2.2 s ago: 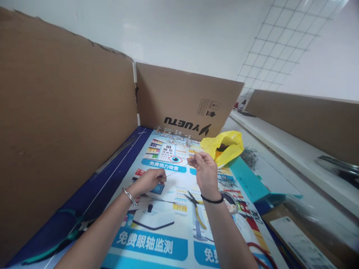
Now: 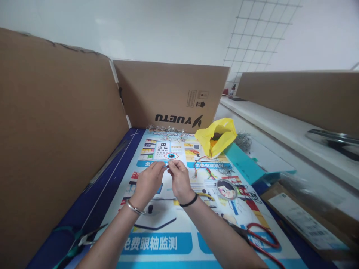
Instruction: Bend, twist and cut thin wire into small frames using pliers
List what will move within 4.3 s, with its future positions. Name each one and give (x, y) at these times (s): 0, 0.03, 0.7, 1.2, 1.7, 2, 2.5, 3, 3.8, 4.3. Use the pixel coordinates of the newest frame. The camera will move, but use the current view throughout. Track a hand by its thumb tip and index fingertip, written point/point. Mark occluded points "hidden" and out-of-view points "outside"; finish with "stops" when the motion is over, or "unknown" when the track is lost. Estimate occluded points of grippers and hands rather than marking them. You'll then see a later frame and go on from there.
red-handled scissors: (251, 236) (251, 236) (251, 236) (257, 239) (252, 237) (227, 221) (186, 203) (185, 202) (183, 200) (180, 198)
thin silver wire: (167, 164) (167, 164) (177, 169) (169, 171) (172, 173) (177, 174) (177, 181) (177, 183) (175, 187) (174, 188)
left hand: (164, 168)/(165, 166) (164, 168)/(166, 167) (160, 169)/(163, 171) (164, 173)/(164, 175) (166, 175)/(167, 179) (170, 177)/(173, 179) (171, 181)/(177, 183) (171, 184)/(177, 186) (171, 187)/(175, 190) (171, 186)/(173, 190)
right hand: (169, 162)/(170, 165) (169, 163)/(169, 166) (190, 170)/(193, 176) (264, 241)/(256, 237) (262, 249)/(246, 224) (220, 221)/(213, 202) (178, 198)/(179, 199) (176, 198)/(179, 203) (177, 206)/(178, 205) (175, 203)/(182, 199)

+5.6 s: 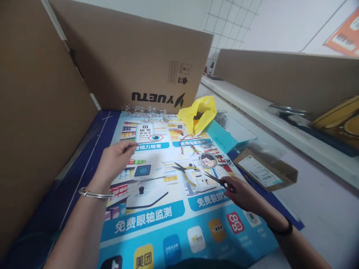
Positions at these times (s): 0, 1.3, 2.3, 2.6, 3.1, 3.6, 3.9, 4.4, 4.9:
red-handled scissors: (224, 184) hidden (236, 190) stops
thin silver wire: (140, 143) (126, 135) (125, 133) (120, 147) (138, 153) (143, 150) (141, 150) (143, 143) (144, 142)
left hand: (135, 148)/(137, 146) (121, 140)/(128, 136) (122, 137)/(124, 133) (116, 134)/(115, 132) (127, 141)/(125, 143) (131, 149)/(129, 151) (128, 149)/(128, 154) (127, 145)/(124, 145) (125, 148)/(125, 150)
right hand: (226, 190)/(219, 183) (155, 171)/(156, 170) (148, 169)/(148, 172) (139, 161)/(135, 161) (151, 161)/(150, 166) (157, 150)/(155, 153) (158, 149)/(156, 152) (161, 141)/(160, 142) (165, 142)/(160, 139)

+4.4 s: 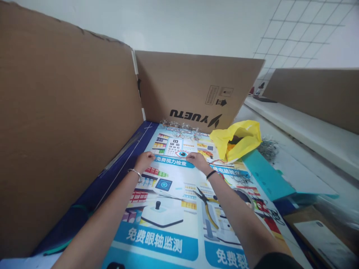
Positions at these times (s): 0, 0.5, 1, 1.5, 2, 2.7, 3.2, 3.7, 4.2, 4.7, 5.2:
thin silver wire: (171, 156) (172, 156) (171, 156) (172, 162) (170, 167) (165, 167) (173, 167) (184, 165) (188, 165) (188, 168) (196, 169)
left hand: (157, 155)/(155, 153) (155, 157)/(154, 158) (154, 156)/(154, 158) (153, 162)/(152, 164) (155, 166)/(153, 166) (146, 170)/(147, 170) (158, 172)/(158, 175) (167, 165)/(167, 170) (175, 163)/(176, 162) (180, 162)/(178, 160) (178, 174)/(185, 173)
right hand: (188, 159)/(186, 160) (191, 161)/(187, 156) (192, 160)/(188, 160) (196, 168)/(191, 168) (192, 174)/(189, 175) (188, 174)/(184, 171) (195, 174)/(189, 172) (204, 173)/(199, 174) (202, 174)/(198, 172) (196, 173)/(198, 173) (206, 172)/(207, 166)

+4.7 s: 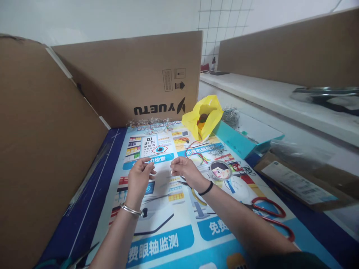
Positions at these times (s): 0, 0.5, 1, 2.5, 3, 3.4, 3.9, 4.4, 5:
yellow-handled pliers: (192, 188) (192, 188) (192, 188) (192, 188) (192, 188) (192, 188) (193, 185) (192, 183) (186, 178)
thin silver wire: (162, 164) (169, 163) (175, 159) (178, 166) (151, 160) (151, 160) (161, 165) (164, 168) (167, 171)
left hand: (152, 162)/(151, 160) (149, 176)/(157, 171) (159, 177)/(167, 172) (170, 184)/(179, 179) (144, 167)/(149, 159) (149, 163)/(150, 155) (157, 167)/(160, 170) (158, 168)/(163, 170) (162, 172)/(166, 176)
right hand: (171, 166)/(173, 165) (179, 162)/(179, 155) (184, 162)/(181, 159) (182, 159)/(176, 157) (248, 181)/(253, 187) (206, 201)/(202, 185) (199, 195)/(193, 187) (194, 188)/(192, 185) (183, 185)/(183, 176)

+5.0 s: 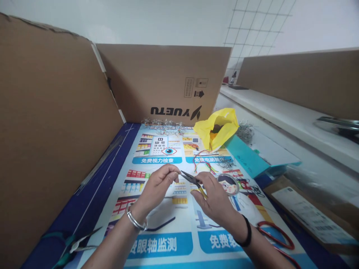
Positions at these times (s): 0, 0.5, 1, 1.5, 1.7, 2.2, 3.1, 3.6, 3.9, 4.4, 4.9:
yellow-handled pliers: (196, 183) (197, 187) (196, 192) (196, 201) (196, 200) (191, 200) (193, 197) stops
thin silver wire: (180, 173) (180, 176) (179, 182) (182, 188) (182, 188) (177, 186) (152, 162) (178, 177) (175, 172) (172, 170) (146, 141)
left hand: (176, 172)/(178, 177) (179, 176)/(180, 182) (180, 182)/(181, 189) (182, 188)/(184, 192) (183, 188)/(185, 190) (176, 186)/(178, 190) (150, 160)/(149, 164) (171, 168)/(171, 175) (155, 169)/(156, 169) (150, 170)/(151, 171) (145, 156)/(146, 151)
right hand: (193, 190)/(194, 180) (193, 194)/(193, 184) (196, 197)/(192, 199) (200, 200)/(195, 214) (199, 200)/(193, 212) (196, 197)/(189, 211) (193, 203)/(192, 192) (192, 190)/(189, 192) (200, 183)/(198, 189) (200, 185)/(200, 192) (178, 173)/(177, 178)

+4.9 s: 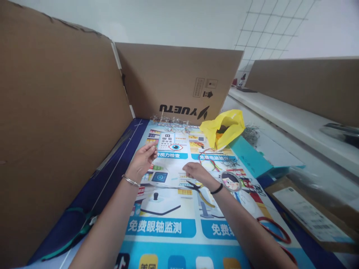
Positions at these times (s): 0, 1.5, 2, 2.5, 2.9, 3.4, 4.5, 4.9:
yellow-handled pliers: (199, 190) (201, 183) (201, 184) (201, 185) (199, 191) (203, 196) (221, 207) (221, 207)
thin silver wire: (159, 134) (182, 172) (183, 173) (184, 174) (181, 178) (184, 185) (217, 194) (219, 195)
left hand: (157, 147)/(158, 144) (180, 162)/(177, 162) (181, 164)/(180, 163) (184, 164)/(181, 165) (186, 166)/(182, 167) (193, 176)/(189, 177) (212, 204)/(211, 199) (212, 202)/(224, 201)
right hand: (185, 167)/(184, 171) (198, 186)/(200, 176) (197, 186)/(200, 177) (198, 187)/(200, 179) (197, 194)/(200, 190) (199, 200)/(202, 204) (225, 184)/(221, 185) (225, 187)/(220, 188)

